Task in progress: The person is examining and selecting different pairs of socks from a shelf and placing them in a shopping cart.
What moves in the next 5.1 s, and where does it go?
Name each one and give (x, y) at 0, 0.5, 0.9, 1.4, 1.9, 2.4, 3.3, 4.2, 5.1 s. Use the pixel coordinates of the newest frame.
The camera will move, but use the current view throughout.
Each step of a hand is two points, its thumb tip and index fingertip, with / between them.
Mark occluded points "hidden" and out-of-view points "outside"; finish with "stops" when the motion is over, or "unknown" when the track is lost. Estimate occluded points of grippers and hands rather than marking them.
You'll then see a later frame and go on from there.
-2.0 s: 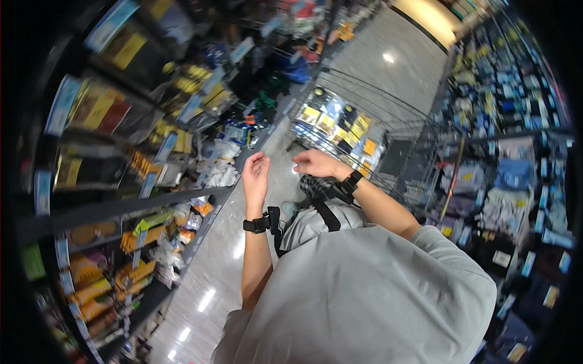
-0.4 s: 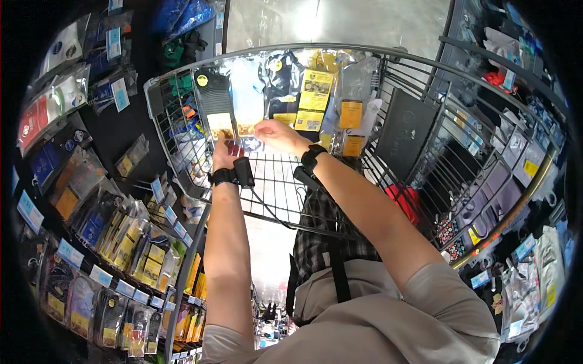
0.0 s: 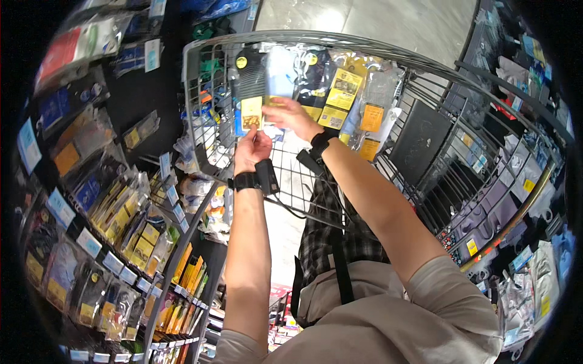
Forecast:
packaged dark ribbed socks: (250, 91) (219, 145) (191, 266) (182, 299) (177, 309) (158, 298) (105, 298) (102, 297) (95, 303)
left hand: (251, 124)/(254, 130) (252, 199)/(233, 183) (210, 283)/(203, 266) (198, 310)/(190, 302) (167, 313)/(160, 306) (133, 307)/(133, 301) (118, 310)/(115, 305) (108, 309)/(105, 304) (153, 288)/(135, 275)
right hand: (265, 111)/(271, 103) (262, 166)/(256, 146) (231, 275)/(220, 256) (206, 308)/(197, 274) (170, 314)/(151, 307) (147, 290)/(143, 283) (97, 306)/(90, 296) (90, 309)/(84, 298) (137, 276)/(123, 264)

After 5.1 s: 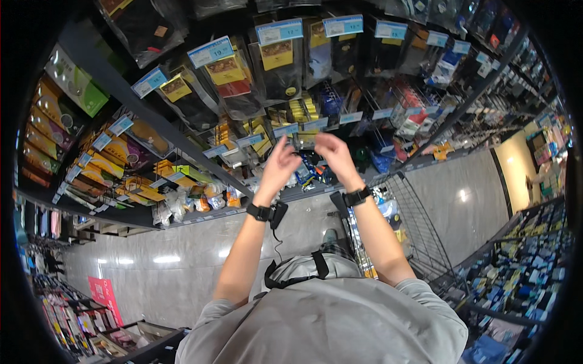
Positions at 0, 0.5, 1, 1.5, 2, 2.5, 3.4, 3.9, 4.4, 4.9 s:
packaged navy ankle socks: hidden (388, 239) (388, 239) (388, 239) (376, 242) (384, 240) (362, 221) (347, 197) (315, 208) (303, 192)
left hand: (302, 161)/(285, 137) (331, 233)/(333, 220) (365, 249)/(367, 242) (371, 241)/(370, 240) (364, 238)/(362, 233) (376, 239)/(376, 236) (346, 213)/(347, 206) (301, 199)/(311, 206) (298, 222)/(303, 207) (309, 226)/(305, 208)
right hand: (317, 148)/(318, 135) (345, 236)/(344, 231) (387, 257)/(385, 254) (381, 259)/(377, 261) (359, 255)/(360, 256) (370, 253)/(367, 254) (377, 225)/(374, 225) (356, 218)/(356, 213) (332, 227)/(334, 214) (308, 231)/(309, 220)

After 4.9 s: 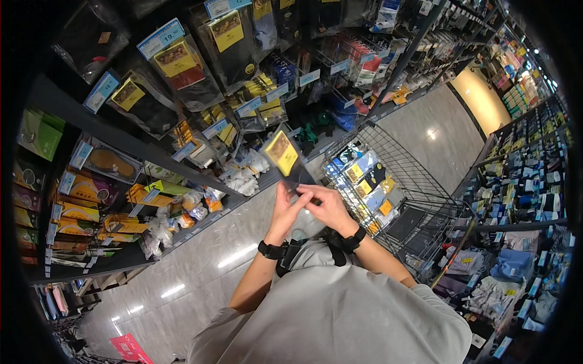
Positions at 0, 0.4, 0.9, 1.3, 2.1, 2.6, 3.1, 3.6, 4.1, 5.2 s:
packaged navy ankle socks: (287, 162) (291, 168) (299, 163) (312, 150) (327, 137) (334, 140) (332, 134) (335, 109) (333, 95) (317, 96)
wire shopping cart: (394, 200) (394, 200) (397, 194) (408, 187) (427, 166) (420, 158) stops
left hand: (306, 193)/(294, 177) (287, 180)/(287, 174) (296, 174)/(295, 167) (311, 162)/(308, 154) (330, 148)/(324, 140) (330, 149)/(325, 143) (325, 142)/(320, 135) (329, 120)/(322, 115) (334, 101)/(328, 96) (313, 107)/(306, 103)
right hand: (305, 198)/(303, 188) (360, 192)/(360, 188) (375, 221)/(375, 225) (390, 211)/(390, 217) (412, 184)/(417, 179) (388, 135)/(385, 129) (335, 86)/(331, 83) (340, 67)/(334, 65) (357, 93)/(347, 87) (339, 97)/(331, 89)

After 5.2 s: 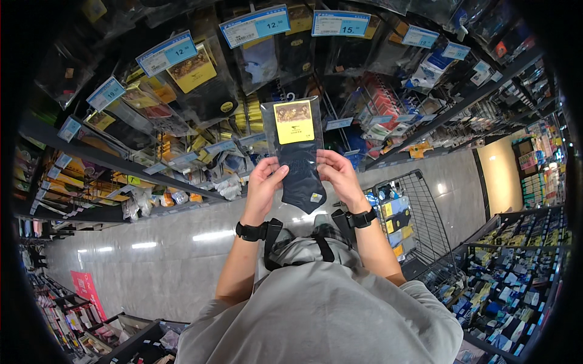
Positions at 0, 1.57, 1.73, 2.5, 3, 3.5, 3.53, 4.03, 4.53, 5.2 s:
packaged navy ankle socks: (298, 153) (318, 115) (320, 116) (305, 132) (262, 145) (253, 165) (254, 166) (268, 163) (334, 148) (363, 166)
left hand: (284, 169)/(281, 160) (303, 137)/(297, 132) (306, 136)/(300, 131) (296, 156)/(289, 150) (248, 190)/(244, 177) (240, 207)/(237, 196) (240, 207)/(238, 196) (254, 205)/(251, 194) (316, 189)/(312, 179) (358, 181)/(352, 175)
right hand: (319, 166)/(315, 152) (340, 126)/(334, 116) (343, 126)/(337, 116) (323, 142)/(317, 131) (275, 158)/(274, 146) (266, 179)/(266, 165) (267, 179)/(267, 166) (283, 177)/(285, 163) (350, 165)/(348, 152) (388, 192)/(384, 187)

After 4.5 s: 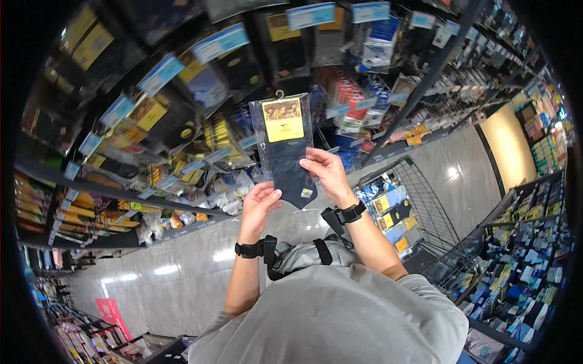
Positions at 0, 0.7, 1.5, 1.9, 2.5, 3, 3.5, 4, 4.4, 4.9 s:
packaged navy ankle socks: (287, 150) (329, 160) (329, 203) (348, 207) (355, 176) (321, 143) (315, 95) (305, 76) (304, 82) (303, 69)
wire shopping cart: (410, 223) (410, 223) (412, 235) (421, 231) (433, 228) (429, 222) stops
left hand: (277, 192)/(274, 183) (317, 177)/(312, 173) (317, 218)/(312, 208) (337, 220)/(332, 213) (340, 195)/(335, 187) (310, 161)/(305, 154) (302, 109)/(296, 105) (290, 87)/(283, 84) (293, 98)/(285, 94) (302, 132)/(289, 121)
right hand: (304, 163)/(303, 150) (366, 183)/(362, 179) (389, 256)/(390, 258) (397, 252)/(395, 253) (402, 235)/(405, 241) (357, 148)/(348, 140) (334, 100)/(330, 94) (320, 77)/(317, 71) (320, 86)/(316, 81) (332, 122)/(335, 106)

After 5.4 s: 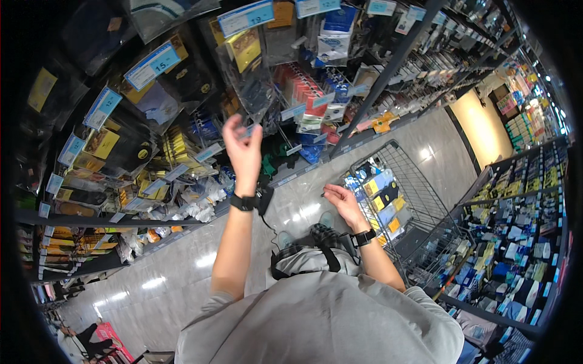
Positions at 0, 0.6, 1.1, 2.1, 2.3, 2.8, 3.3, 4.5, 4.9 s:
packaged navy ankle socks: (251, 73) (236, 61) (229, 67) (249, 69) (249, 69) (249, 69) hidden hidden hidden
packaged gray socks with orange label: (395, 221) (395, 221) (395, 221) (395, 221) (395, 221) (395, 221) (395, 221) (407, 205) (401, 186)
left hand: (258, 129)/(242, 118) (219, 89)/(218, 87) (208, 91)/(203, 90) (285, 155)/(279, 148) (325, 188)/(322, 180) (372, 207)/(369, 203) (364, 205)/(361, 205) (394, 207)/(393, 207) (381, 195)/(381, 190)
right hand: (326, 195)/(325, 185) (351, 194)/(347, 187) (344, 195)/(340, 190) (345, 214)/(344, 210) (350, 208)/(348, 205) (387, 213)/(384, 215) (376, 225)/(372, 227) (400, 216)/(396, 215) (407, 191)/(417, 191)

